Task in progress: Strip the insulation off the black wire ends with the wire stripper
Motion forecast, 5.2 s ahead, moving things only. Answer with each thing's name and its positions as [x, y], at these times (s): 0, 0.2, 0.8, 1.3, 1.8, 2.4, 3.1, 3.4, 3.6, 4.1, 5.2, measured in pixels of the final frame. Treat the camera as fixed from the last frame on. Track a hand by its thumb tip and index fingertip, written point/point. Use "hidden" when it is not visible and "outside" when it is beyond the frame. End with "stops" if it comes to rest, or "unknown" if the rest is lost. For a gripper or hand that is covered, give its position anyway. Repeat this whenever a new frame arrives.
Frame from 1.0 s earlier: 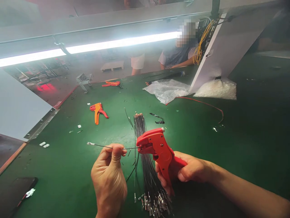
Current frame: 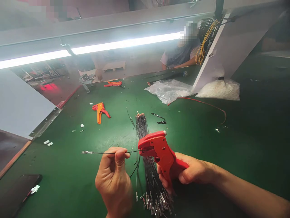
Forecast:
red and orange wire stripper: [164, 156] [165, 155] [164, 156] [165, 155] [166, 155] [165, 156] [165, 156] [164, 156] [164, 156] [164, 155] [170, 134]
black wire with metal terminal: [112, 153] [108, 155] [113, 151] [114, 150] [115, 152] [124, 150] [125, 150] [123, 150] [124, 150] [125, 150] [125, 155]
left hand: [121, 149]/[126, 153] [118, 150]/[122, 155] [120, 148]/[125, 156] [120, 148]/[126, 153] [131, 150]/[135, 152] [134, 147]/[134, 155] [136, 145]/[134, 159] [134, 145]/[133, 159] [135, 144]/[133, 158] [134, 144]/[135, 160] [143, 151]/[145, 164]
right hand: [184, 186]/[162, 173] [184, 186]/[161, 173] [182, 185]/[162, 175] [177, 179]/[165, 175] [178, 180]/[170, 181] [180, 181]/[162, 178] [175, 180]/[170, 185] [175, 179]/[171, 182] [174, 178]/[170, 181] [172, 174]/[171, 178] [178, 152]/[167, 134]

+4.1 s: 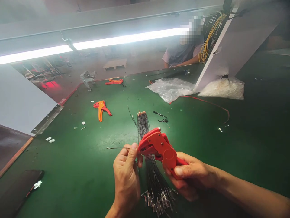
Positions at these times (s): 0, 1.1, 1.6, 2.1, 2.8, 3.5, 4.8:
red and orange wire stripper: [166, 153] [173, 132] [169, 132] [165, 130] [162, 137] [168, 136] [165, 149]
black wire with metal terminal: [127, 148] [127, 153] [139, 159] [149, 179] [143, 164] [133, 172] [152, 185]
left hand: [136, 142]/[137, 157] [146, 149]/[147, 162] [157, 157]/[159, 165] [162, 163]/[166, 172] [159, 157]/[161, 166] [147, 157]/[151, 158] [151, 161]/[155, 164]
right hand: [175, 172]/[173, 176] [182, 150]/[170, 132] [168, 157]/[162, 159] [170, 146]/[165, 147] [166, 156]/[161, 158] [175, 158]/[172, 146] [178, 176]/[161, 168]

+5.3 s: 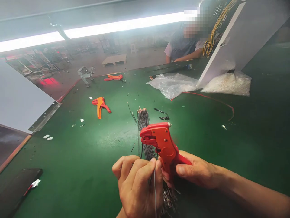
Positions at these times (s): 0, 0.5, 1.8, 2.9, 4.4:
red and orange wire stripper: [166, 149] [166, 150] [165, 149] [170, 140] [172, 140]
black wire with metal terminal: [155, 188] [158, 189] [157, 186] [147, 156] [148, 149]
left hand: [152, 161]/[159, 168] [155, 161]/[160, 168] [156, 160]/[160, 171] [159, 155]/[159, 164] [148, 146]/[149, 156]
right hand: [178, 172]/[163, 173] [177, 170]/[166, 175] [172, 164]/[170, 172] [186, 170]/[164, 158] [186, 167]/[161, 157]

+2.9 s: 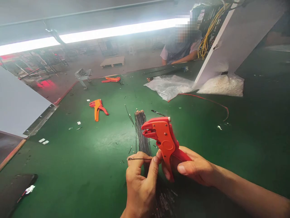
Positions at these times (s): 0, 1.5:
black wire with metal terminal: [144, 159] [144, 152]
left hand: [156, 157]/[156, 166] [144, 149]/[146, 159]

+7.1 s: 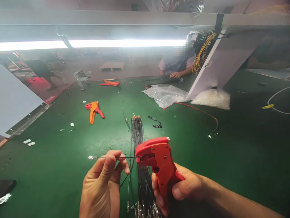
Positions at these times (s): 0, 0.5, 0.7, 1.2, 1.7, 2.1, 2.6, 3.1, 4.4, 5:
black wire with metal terminal: [116, 157] [110, 158] [113, 159] [115, 160] [117, 160] [116, 161] [116, 160] [111, 166] stops
left hand: [116, 154]/[119, 155] [113, 158]/[112, 156] [110, 158]/[113, 155] [114, 159]/[119, 154] [116, 159]/[119, 160] [119, 160]/[120, 162] [119, 161]/[122, 160] [124, 164]/[126, 168] [124, 162]/[125, 167] [125, 162]/[127, 170]
right hand: [176, 198]/[154, 191] [176, 197]/[154, 190] [176, 198]/[155, 189] [175, 197]/[155, 189] [175, 199]/[156, 190] [175, 203]/[159, 195] [172, 198]/[165, 200] [174, 200]/[164, 200] [170, 195]/[165, 201] [172, 191]/[168, 202]

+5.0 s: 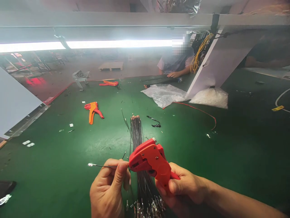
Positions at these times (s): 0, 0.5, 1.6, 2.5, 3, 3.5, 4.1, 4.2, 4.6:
red and orange wire stripper: [159, 167] [159, 167] [159, 170] [160, 168] [161, 169] [158, 167] [158, 168] [158, 168] [161, 157]
black wire with metal terminal: [111, 167] [111, 168] [120, 163] [115, 165] [114, 166] [113, 164] [114, 165] [113, 166] [110, 168]
left hand: [124, 162]/[126, 169] [124, 160]/[124, 177] [122, 154]/[122, 195] [122, 157]/[123, 178] [123, 158]/[121, 180] [124, 155]/[121, 175] [124, 156]/[121, 178] [123, 156]/[121, 178] [124, 160]/[124, 169]
right hand: [170, 188]/[167, 200] [169, 188]/[160, 199] [171, 198]/[160, 202] [170, 192]/[164, 205] [168, 191]/[167, 207] [165, 186]/[167, 203] [168, 190]/[163, 203] [168, 191]/[157, 199] [169, 189]/[152, 168]

